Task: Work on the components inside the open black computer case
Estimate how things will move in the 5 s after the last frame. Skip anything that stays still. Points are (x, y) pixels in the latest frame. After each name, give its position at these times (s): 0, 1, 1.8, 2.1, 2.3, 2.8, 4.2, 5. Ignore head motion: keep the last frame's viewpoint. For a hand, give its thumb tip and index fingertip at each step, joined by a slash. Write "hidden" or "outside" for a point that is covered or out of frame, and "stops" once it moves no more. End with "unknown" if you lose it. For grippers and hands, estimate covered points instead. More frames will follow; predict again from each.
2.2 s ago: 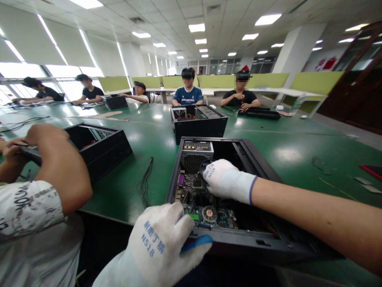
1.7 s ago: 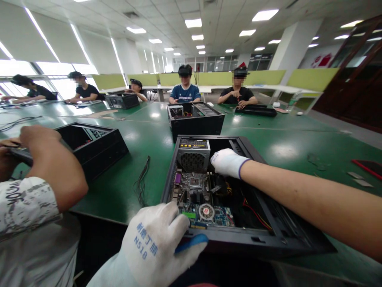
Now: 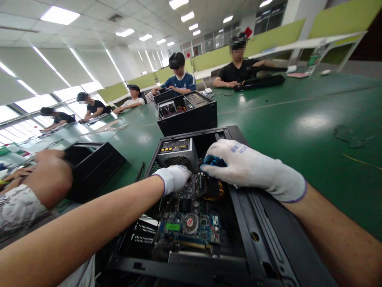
left hand: (186, 185)/(188, 179) (185, 187)/(186, 182) (186, 188)/(188, 180) (185, 190)/(188, 181) (184, 196)/(187, 183) (196, 179)/(191, 175) (59, 202)/(78, 188) (88, 202)/(104, 193)
right hand: (203, 169)/(209, 165) (202, 170)/(209, 166) (201, 170)/(209, 167) (201, 171)/(209, 167) (202, 170)/(209, 167) (229, 158)/(232, 140) (126, 155)/(141, 145) (181, 121)/(183, 115)

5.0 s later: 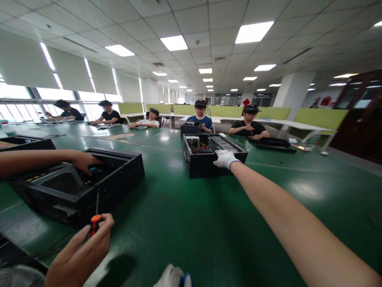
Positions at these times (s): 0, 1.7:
large black computer case with drive bays and colourful wires: (212, 155) outside
left hand: (102, 242)/(123, 230) outside

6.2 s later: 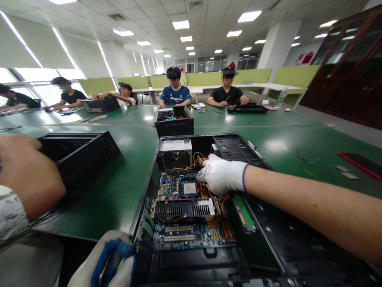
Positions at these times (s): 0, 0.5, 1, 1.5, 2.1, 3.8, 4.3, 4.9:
black CPU cooler fan with white hub label: (216, 190) (215, 191) (217, 188) (208, 187) (213, 184) hidden (221, 180) (224, 176)
right hand: (211, 187)/(207, 182) (208, 192)/(209, 187) (203, 176)/(206, 172) (212, 187)/(215, 180) (213, 177)/(207, 170) unknown

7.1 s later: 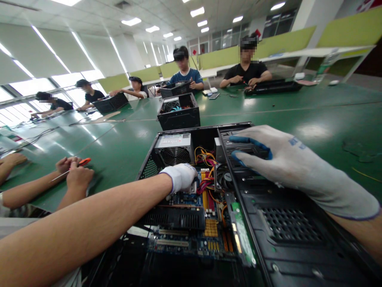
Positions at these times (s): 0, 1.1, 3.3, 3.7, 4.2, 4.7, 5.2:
compact black computer case with green motherboard: (179, 112) (179, 112) (179, 112) (176, 126) (176, 156) (186, 211) (198, 224)
left hand: (189, 190)/(192, 182) (192, 194)/(193, 182) (62, 226)/(69, 218) (53, 163)/(79, 167) (75, 190)/(103, 192) (150, 267)/(140, 276) outside
right hand: (236, 155)/(230, 139) (236, 155)/(230, 139) (136, 147)/(147, 130) (176, 132)/(181, 125) (173, 179)/(192, 175) outside (194, 188)/(207, 178)

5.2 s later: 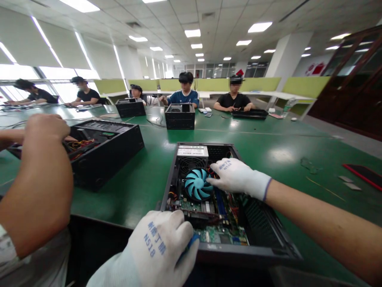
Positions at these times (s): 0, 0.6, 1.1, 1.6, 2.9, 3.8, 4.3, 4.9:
teal-bladed CPU cooler fan: (199, 184) (198, 184) (221, 165) (213, 154) (228, 153) (238, 155) stops
left hand: (193, 237)/(186, 247) (192, 234)/(186, 244) (194, 235)/(185, 244) (192, 232)/(186, 243) (202, 191)/(204, 184) (199, 195)/(202, 183) stops
right hand: (208, 179)/(215, 174) (209, 178)/(210, 177) (227, 158)/(232, 155) (208, 155)/(215, 151) (219, 164)/(219, 147) (220, 165)/(220, 151) stops

